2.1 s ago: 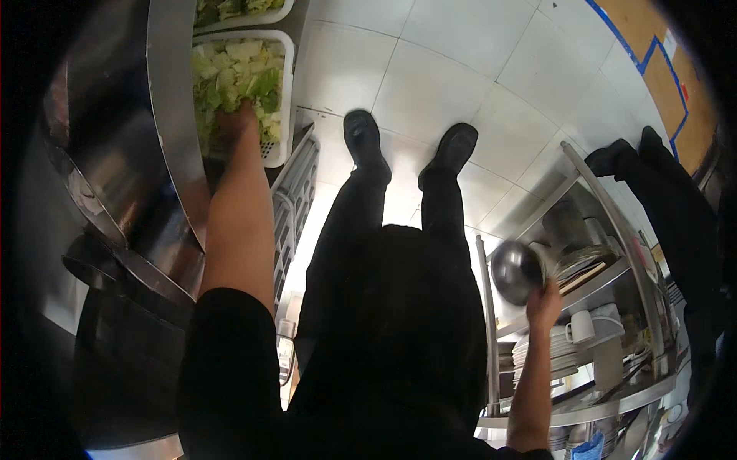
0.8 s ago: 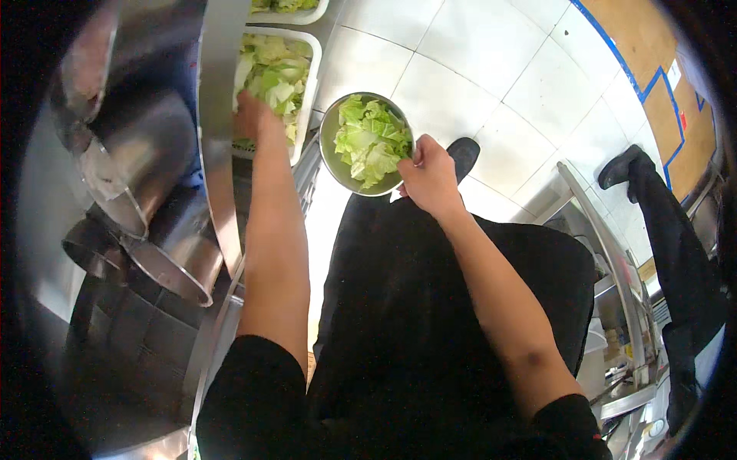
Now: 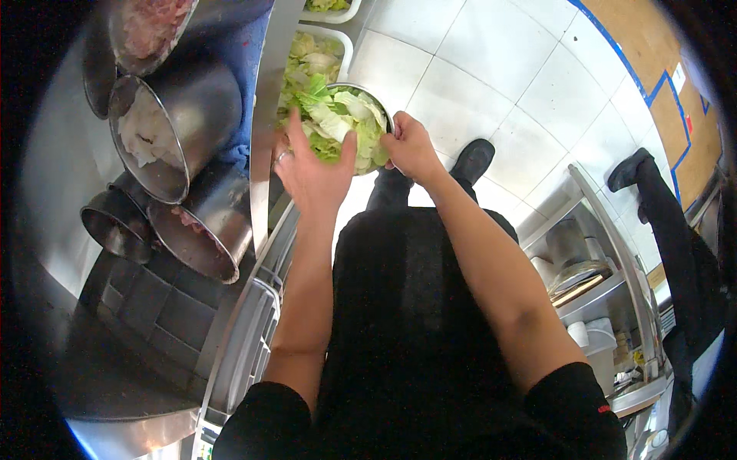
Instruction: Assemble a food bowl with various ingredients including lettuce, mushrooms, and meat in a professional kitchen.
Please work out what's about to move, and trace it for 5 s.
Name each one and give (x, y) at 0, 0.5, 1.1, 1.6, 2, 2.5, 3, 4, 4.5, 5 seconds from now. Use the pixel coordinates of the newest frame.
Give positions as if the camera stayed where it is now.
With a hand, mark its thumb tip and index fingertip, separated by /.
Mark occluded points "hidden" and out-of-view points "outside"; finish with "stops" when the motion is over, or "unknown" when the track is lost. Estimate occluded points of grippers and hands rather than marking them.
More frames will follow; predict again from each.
steel mixing bowl: (349, 127) (379, 162) (708, 253) hidden hidden hidden hidden hidden hidden hidden
handful of chopped lettuce: (334, 124) (377, 150) hidden hidden hidden hidden hidden hidden hidden hidden
left hand: (358, 139)/(306, 103) (415, 150)/(402, 124) unknown
right hand: (384, 137)/(393, 140) (430, 171)/(442, 176) (698, 305)/(702, 292) unknown

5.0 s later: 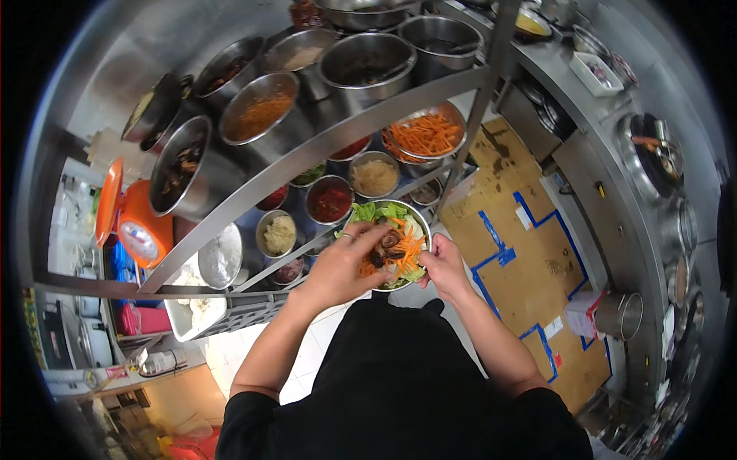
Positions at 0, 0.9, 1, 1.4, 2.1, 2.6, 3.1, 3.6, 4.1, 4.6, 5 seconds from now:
steel mixing bowl: (387, 245) (411, 285) (407, 282) (400, 288) (387, 275) (393, 268) (392, 274) (397, 271) stops
handful of dark mushrooms: (386, 248) (409, 257) stops
round white food slices: hidden hidden hidden hidden (386, 237) (407, 254) (407, 254) (407, 254) (407, 254) (407, 254) hidden
round white food slice: hidden hidden hidden hidden hidden hidden (334, 195) (393, 263) (393, 263) hidden hidden
handful of white food strips: hidden hidden hidden hidden hidden hidden hidden (359, 172) (337, 165) (390, 259) (398, 266)
left hand: (388, 274)/(385, 228) (399, 271)/(404, 260) (371, 247)/(370, 237) (301, 174)/(296, 166) (373, 245)/(375, 234) (317, 186)/(311, 180) (346, 205)/(343, 197) (361, 176)/(358, 166) (338, 157)/(332, 157) (400, 256)/(400, 245) (401, 266)/(401, 245)
right hand: (419, 255)/(425, 253) (424, 301)/(427, 300) (421, 299)/(425, 300) (415, 303)/(419, 301) (403, 288)/(410, 291) (409, 282)/(415, 284) (408, 287)/(414, 289) (411, 286)/(416, 287) stops

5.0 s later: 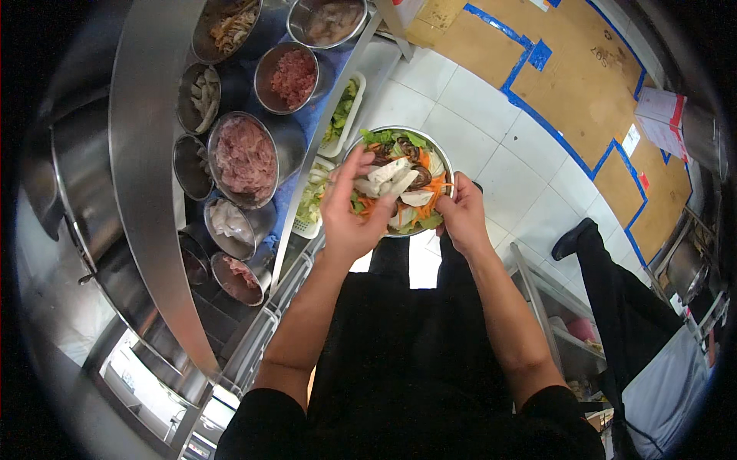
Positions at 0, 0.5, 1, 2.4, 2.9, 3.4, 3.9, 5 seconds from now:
steel mixing bowl: (397, 181) (399, 225) (459, 420) outside stops
handful of white food strips: (391, 179) (415, 211) (467, 416) (467, 416) (467, 416) hidden hidden hidden
left hand: (392, 196)/(365, 152) (442, 261)/(446, 220) (433, 457)/(458, 445) (303, 343)/(292, 327) (321, 359)/(321, 352) (209, 253)/(226, 254) (208, 247)/(210, 240) (306, 332)/(311, 331)
right hand: (435, 197)/(445, 198) (444, 247)/(448, 243) (461, 430)/(467, 430) outside outside (412, 425)/(409, 424) (415, 359)/(417, 355) (187, 254)/(186, 240)

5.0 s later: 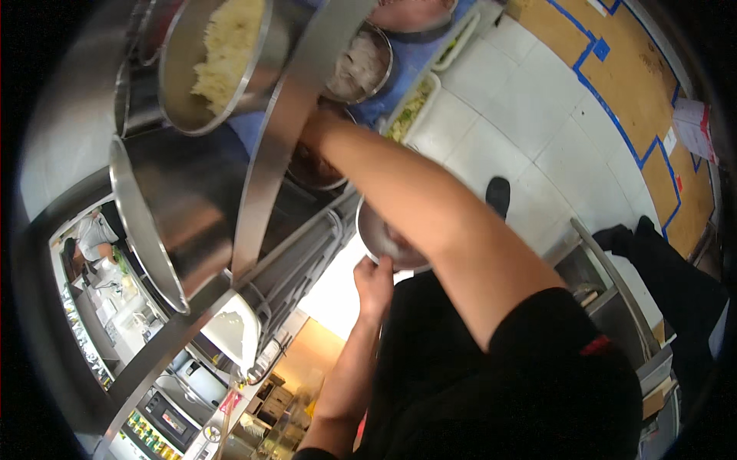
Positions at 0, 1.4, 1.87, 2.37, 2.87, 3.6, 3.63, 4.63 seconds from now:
steel mixing bowl: (397, 228) hidden hidden hidden (270, 385) (458, 413) (470, 414) outside
portion of raw red meat: (398, 239) (398, 239) (398, 239) (398, 239) (398, 239) (483, 307) (486, 312) (478, 451)

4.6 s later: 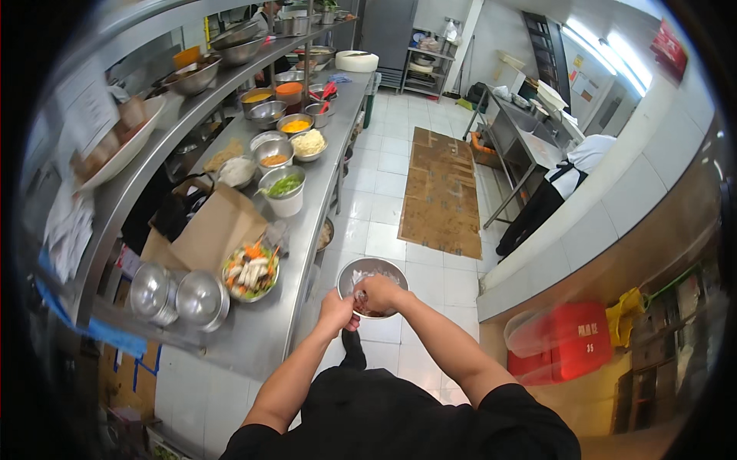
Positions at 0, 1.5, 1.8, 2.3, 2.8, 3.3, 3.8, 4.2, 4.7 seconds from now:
steel mixing bowl: (373, 287) (366, 101) (343, 80) hidden hidden hidden hidden hidden hidden
portion of raw red meat: (371, 299) (363, 106) (363, 106) hidden hidden hidden hidden hidden hidden
steel mixing bowl: (152, 290) (152, 290) (152, 290) (152, 290) (153, 288) (135, 283) (311, 222) (407, 252) (406, 256)
left hand: (351, 297)/(353, 299) (359, 158)/(348, 159) (330, 190)/(316, 193) (193, 269)/(185, 272) (176, 284)/(168, 291) (125, 286)/(124, 283) (321, 260)/(323, 249) (403, 271)/(409, 264) (339, 257)/(328, 256)
right hand: (363, 309)/(356, 295) (373, 107)/(370, 111) (360, 88)/(352, 98) (436, 250)/(434, 258) (420, 241)/(419, 244) (447, 336)/(444, 339) (416, 257)/(409, 260) (423, 267)/(420, 273) (417, 262)/(418, 265)

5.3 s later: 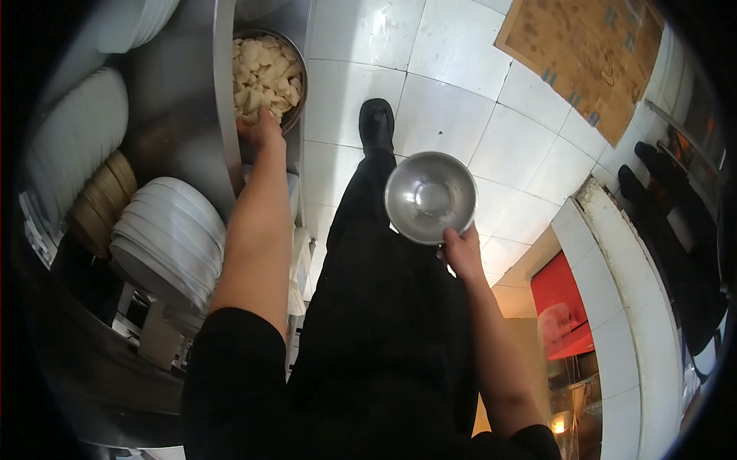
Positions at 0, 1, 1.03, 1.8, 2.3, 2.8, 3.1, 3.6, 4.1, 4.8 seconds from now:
steel mixing bowl: (431, 198) (342, 145) (340, 144) (367, 121) (318, 106) (334, 107) (327, 106) (327, 108) (346, 112) (343, 102)
pale battered food piece: hidden (261, 111) (258, 112) (334, 74) stops
handful of pale battered pieces: hidden hidden hidden (237, 83) (278, 102) (317, 85) stops
pale battered food piece: hidden hidden hidden hidden hidden (274, 129) (291, 118) (360, 107) stops
pale battered food piece: hidden hidden hidden hidden hidden (251, 136) (265, 123) (275, 123) (243, 129) (327, 96)
left hand: (267, 106)/(242, 120) (266, 124)/(253, 126) (264, 125)/(252, 129) (243, 70)/(223, 82) (270, 115)/(272, 117) (265, 123)/(268, 121) (273, 111)/(284, 111) (288, 120)/(283, 111) (251, 123)/(249, 122) (335, 113)/(340, 95)
right hand: (447, 230)/(453, 210) (367, 159)/(381, 134) (364, 158)/(379, 134) (396, 137)/(408, 113) (348, 117)/(363, 96) (363, 121)/(374, 99) (357, 120)/(367, 99) (357, 120)/(367, 100) (386, 114)/(381, 103) (377, 110)/(374, 101)

